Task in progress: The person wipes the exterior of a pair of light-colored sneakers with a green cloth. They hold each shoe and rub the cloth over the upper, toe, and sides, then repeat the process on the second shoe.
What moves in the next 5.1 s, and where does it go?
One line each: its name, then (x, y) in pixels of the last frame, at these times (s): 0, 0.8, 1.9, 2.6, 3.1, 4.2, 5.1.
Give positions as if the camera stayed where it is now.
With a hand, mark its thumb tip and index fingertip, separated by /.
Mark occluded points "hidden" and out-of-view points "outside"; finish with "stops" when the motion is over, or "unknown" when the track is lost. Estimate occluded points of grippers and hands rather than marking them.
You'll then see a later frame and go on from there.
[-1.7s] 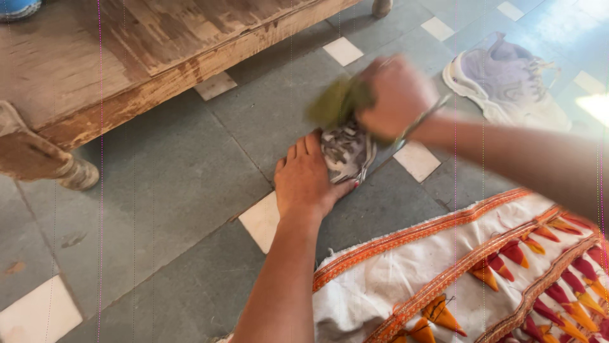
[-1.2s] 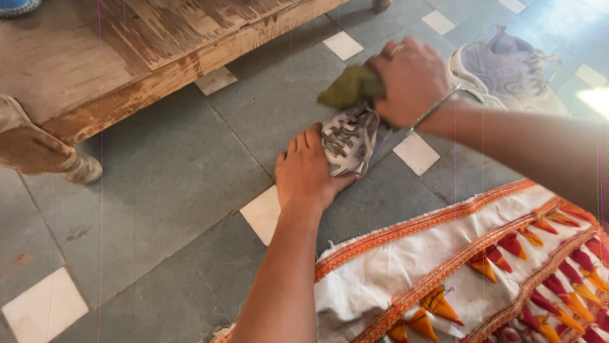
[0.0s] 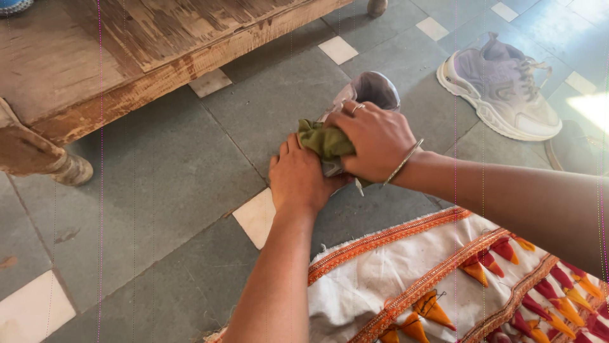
green cloth: (325, 141) (344, 167) (326, 156) (332, 174) (336, 109) (333, 159) (353, 107)
lavender and white sneaker: (357, 105) (354, 122) (355, 112) (354, 125) (339, 149) (354, 115) (347, 146)
left hand: (352, 184)/(309, 144) (343, 180)/(309, 129) (351, 183)/(314, 130) (341, 176)/(310, 130) (346, 184)/(305, 133) (350, 183)/(311, 128) (352, 183)/(310, 133)
right hand: (349, 159)/(333, 126) (379, 184)/(348, 154) (353, 174)/(332, 134) (345, 194)/(336, 162) (356, 124)/(352, 84) (361, 170)/(344, 134) (378, 120)/(377, 91)

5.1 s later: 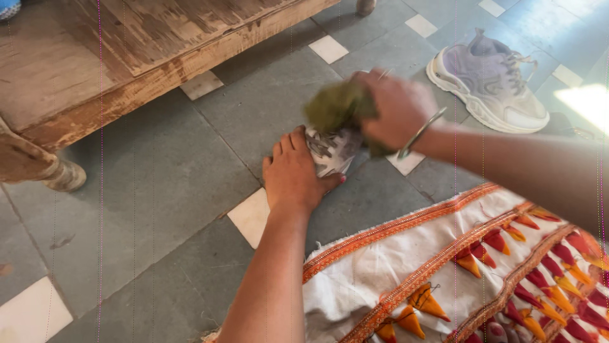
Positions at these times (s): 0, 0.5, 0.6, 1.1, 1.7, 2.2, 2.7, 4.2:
green cloth: (340, 107) (327, 154) (329, 146) (374, 123) (457, 103) (442, 85) (378, 113) (398, 112)
lavender and white sneaker: (335, 145) (350, 111) (336, 112) (328, 121) (374, 150) (352, 135) stops
left hand: (341, 182)/(298, 133) (341, 178)/(300, 127) (342, 180)/(299, 128) (340, 172)/(292, 132) (332, 139)/(346, 113) (464, 53)/(427, 35) (370, 113)/(372, 92) (399, 110)/(389, 91)
right hand: (365, 119)/(364, 90) (358, 181)/(330, 147) (367, 159)/(341, 129) (381, 137)/(384, 115) (463, 114)/(463, 96) (485, 24)/(430, 53) (428, 158)/(421, 127) (459, 95)/(451, 58)

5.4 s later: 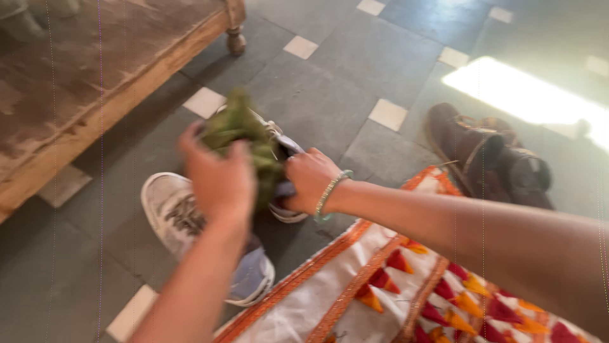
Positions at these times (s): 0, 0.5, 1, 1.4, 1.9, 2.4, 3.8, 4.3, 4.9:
green cloth: (243, 138) (285, 143) (286, 147) (225, 167) (287, 130) (274, 150) hidden (287, 149) (278, 143)
lavender and white sneaker: (281, 157) (263, 172) (272, 173) (271, 184) (276, 182) (264, 186) (272, 188) (275, 195) (275, 194)
left hand: (241, 142)/(196, 125) (267, 141)/(266, 132) (267, 147)/(267, 145) (272, 155)/(272, 153) (267, 135)/(276, 119) (267, 165)/(267, 147) (265, 169)/(265, 163) (267, 158)/(264, 152) (263, 146)/(260, 138)
right hand: (289, 205)/(302, 189) (271, 220)/(280, 194) (277, 222)/(284, 194) (274, 225)/(275, 196) (267, 221)/(272, 192) (265, 226)/(285, 205) (256, 231)/(251, 190) (259, 228)/(263, 198) (258, 228)/(265, 197)

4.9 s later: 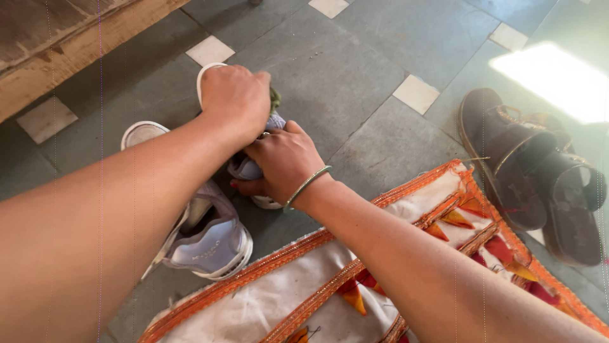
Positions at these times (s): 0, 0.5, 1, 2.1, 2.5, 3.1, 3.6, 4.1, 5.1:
green cloth: (273, 99) (266, 103) (224, 163) (221, 154) (266, 131) (246, 146) (248, 164) (193, 136) (216, 176)
lavender and white sneaker: (245, 152) (251, 149) (251, 153) (254, 169) (227, 82) (225, 78) (271, 156) (249, 159) (239, 106)
left hand: (254, 99)/(253, 90) (252, 95)/(248, 87) (252, 122)/(249, 118) (245, 118)/(251, 101) (277, 113)/(260, 86) (275, 124)/(267, 93) (250, 143)/(265, 113) (261, 124)/(259, 110) (244, 185)/(242, 163)
right hand: (232, 193)/(247, 158) (239, 190)/(256, 162) (238, 191)/(252, 159) (237, 191)/(249, 160) (243, 176)/(249, 155) (245, 176)/(256, 164) (268, 191)/(298, 119) (241, 200)/(287, 103) (245, 195)/(296, 101)

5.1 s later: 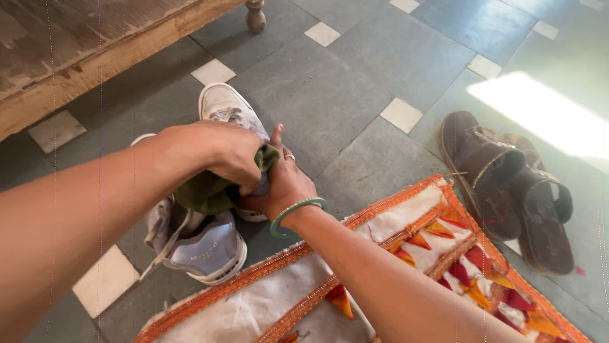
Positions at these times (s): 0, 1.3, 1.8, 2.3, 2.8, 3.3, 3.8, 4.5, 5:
green cloth: (214, 186) (219, 125) (188, 187) (276, 128) (247, 144) (234, 141) (242, 157) (245, 157) (250, 160)
lavender and white sneaker: (236, 124) (245, 148) (239, 143) (241, 161) (241, 165) (242, 163) (253, 173) (254, 181) (256, 179)
left hand: (239, 194)/(237, 175) (212, 122)/(197, 115) (219, 158)/(214, 159) (280, 127)/(272, 112) (257, 134)/(261, 120) (245, 120)/(250, 108) (248, 121)/(246, 110) (253, 110)/(248, 105) (261, 115)/(257, 109)
right hand: (240, 204)/(287, 121) (242, 205)/(280, 131) (240, 203)/(278, 127) (239, 200)/(275, 137) (238, 205)/(278, 129) (237, 208)/(288, 122) stops

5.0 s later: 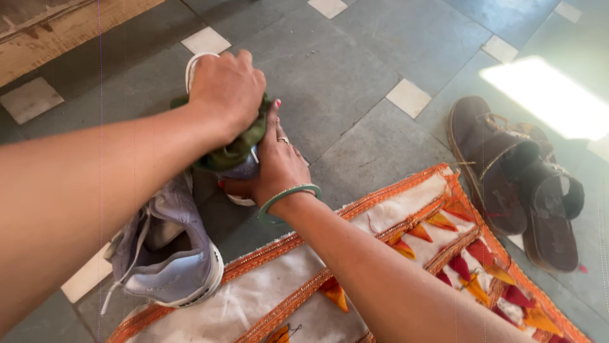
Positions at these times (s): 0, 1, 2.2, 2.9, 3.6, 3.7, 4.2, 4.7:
green cloth: (236, 143) (227, 152) (232, 138) (208, 70) (125, 47) (86, 49) (90, 59) (78, 76)
lavender and white sneaker: (243, 164) (227, 177) (238, 163) (223, 145) stops
left hand: (249, 92)/(246, 85) (245, 103)/(232, 96) (229, 91)/(228, 85) (201, 35)/(172, 23) outside outside outside (51, 27)/outside
right hand: (221, 188)/(284, 101) (217, 188)/(275, 100) (219, 189)/(280, 99) (234, 183)/(273, 96) (193, 18)/outside (178, 12)/outside (117, 51)/outside (94, 38)/(83, 2)

